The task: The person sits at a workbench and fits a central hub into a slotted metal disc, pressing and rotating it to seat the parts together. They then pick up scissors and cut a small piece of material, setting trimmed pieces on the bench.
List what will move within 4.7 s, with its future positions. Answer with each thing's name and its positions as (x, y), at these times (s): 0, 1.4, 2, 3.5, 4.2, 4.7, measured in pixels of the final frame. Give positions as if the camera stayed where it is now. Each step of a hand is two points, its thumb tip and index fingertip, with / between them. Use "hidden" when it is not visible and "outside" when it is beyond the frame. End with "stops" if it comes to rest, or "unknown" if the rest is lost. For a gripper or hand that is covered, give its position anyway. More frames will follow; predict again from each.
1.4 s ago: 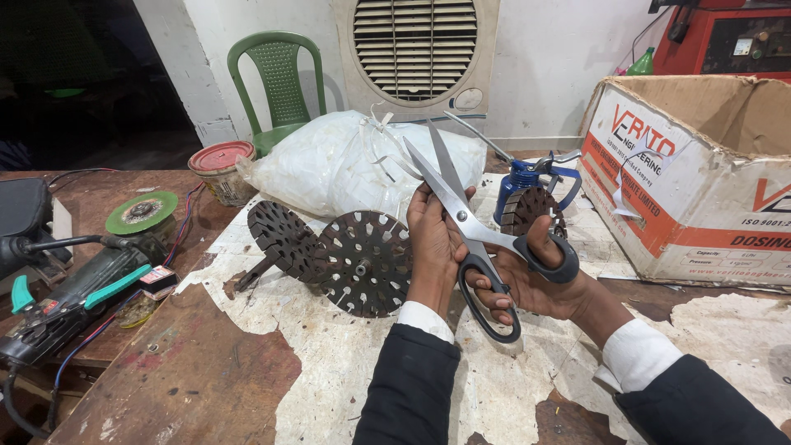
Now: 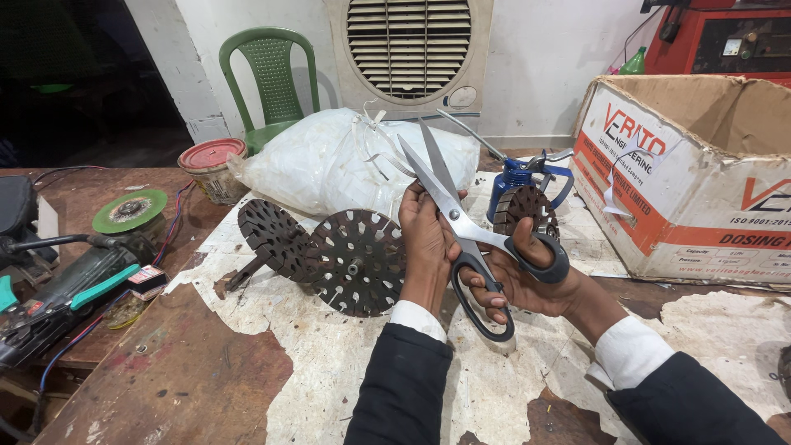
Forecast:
large scissors with black handles: (459, 219) (461, 177) (467, 191) (487, 191) stops
right hand: (534, 219)/(455, 258) (476, 239)/(492, 172) (484, 243)/(495, 183) (509, 248)/(512, 183) (505, 254)/(510, 182) (504, 253)/(514, 184)

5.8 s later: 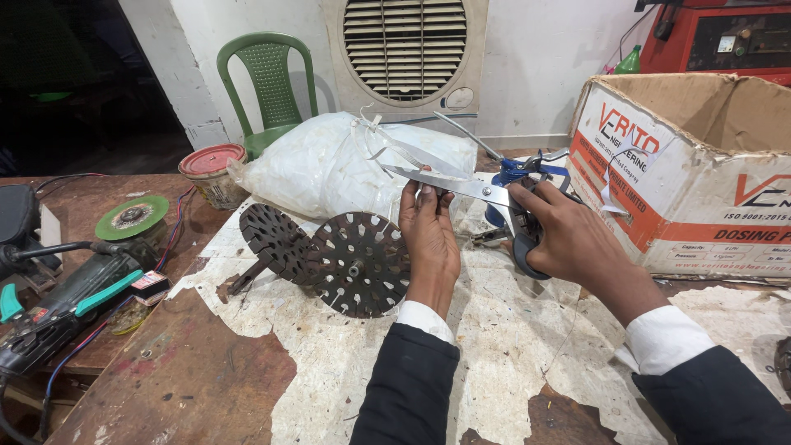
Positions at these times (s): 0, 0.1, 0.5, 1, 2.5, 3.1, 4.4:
right hand: (511, 247)/(513, 187) (511, 248)/(512, 187) (509, 248)/(513, 185) (503, 251)/(513, 185) (505, 250)/(514, 188) (499, 259)/(517, 187) (509, 256)/(519, 189)

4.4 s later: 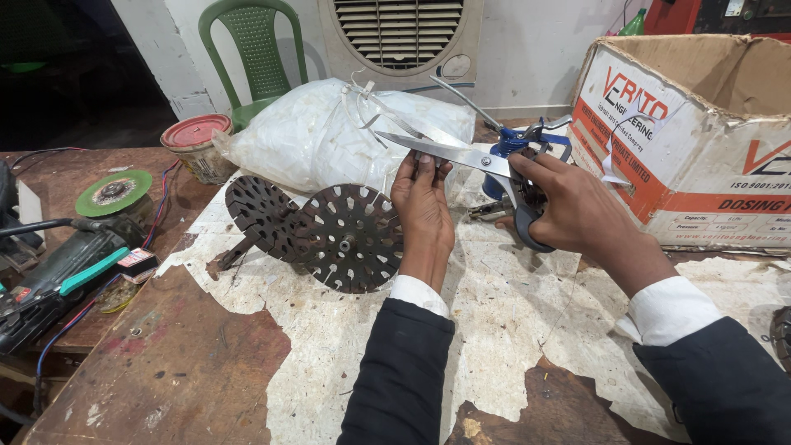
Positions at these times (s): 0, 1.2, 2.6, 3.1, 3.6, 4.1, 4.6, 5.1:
right hand: (504, 227)/(514, 158) (495, 233)/(511, 152) (488, 239)/(511, 156) (496, 237)/(511, 156) stops

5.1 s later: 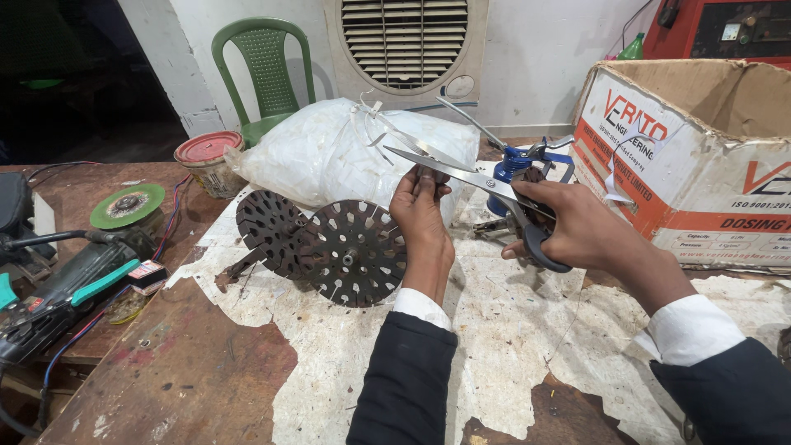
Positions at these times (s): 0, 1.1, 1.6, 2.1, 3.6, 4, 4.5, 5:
large scissors with black handles: (491, 185) (508, 185) (473, 212) (464, 217) (472, 229) stops
small white piece of sheet material: (428, 161) (431, 163) (431, 170) (430, 176) stops
left hand: (428, 171)/(429, 162) (437, 164)/(420, 166) (436, 172)/(428, 163) (434, 177)/(431, 181) stops
right hand: (505, 258)/(518, 186) (529, 201)/(495, 211) (493, 214)/(461, 220) (495, 224)/(455, 243) (501, 234)/(463, 255) (498, 239)/(464, 255) (501, 242)/(466, 254) (494, 242)/(466, 257)

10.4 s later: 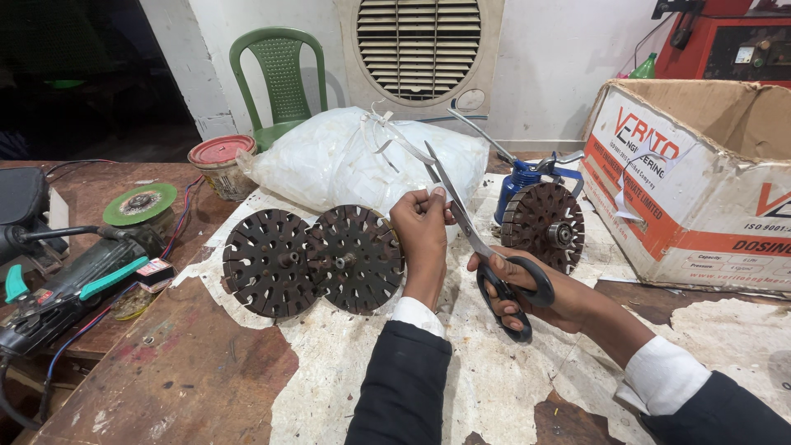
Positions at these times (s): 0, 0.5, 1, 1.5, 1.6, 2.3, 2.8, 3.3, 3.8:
large scissors with black handles: (472, 236) (472, 236) (477, 254) (468, 265) (461, 268) stops
small white piece of sheet material: (439, 190) (440, 190) (442, 190) (460, 185) (470, 186) (556, 235) hidden hidden hidden
left hand: (441, 188)/(441, 194) (442, 187)/(442, 192) (444, 186)/(445, 191) (461, 180)/(466, 176) (468, 182)/(476, 176) (555, 231)/(553, 225) (572, 294)/(577, 289) (565, 314)/(564, 305) (564, 310)/(564, 304)
right hand: (496, 254)/(470, 268) (492, 258)/(472, 271) (463, 287)/(475, 277) (495, 327)/(485, 296) (488, 320)/(471, 291) (563, 254)/(564, 237) (595, 311)/(587, 298) (588, 321)/(585, 308) (591, 323)/(589, 310)

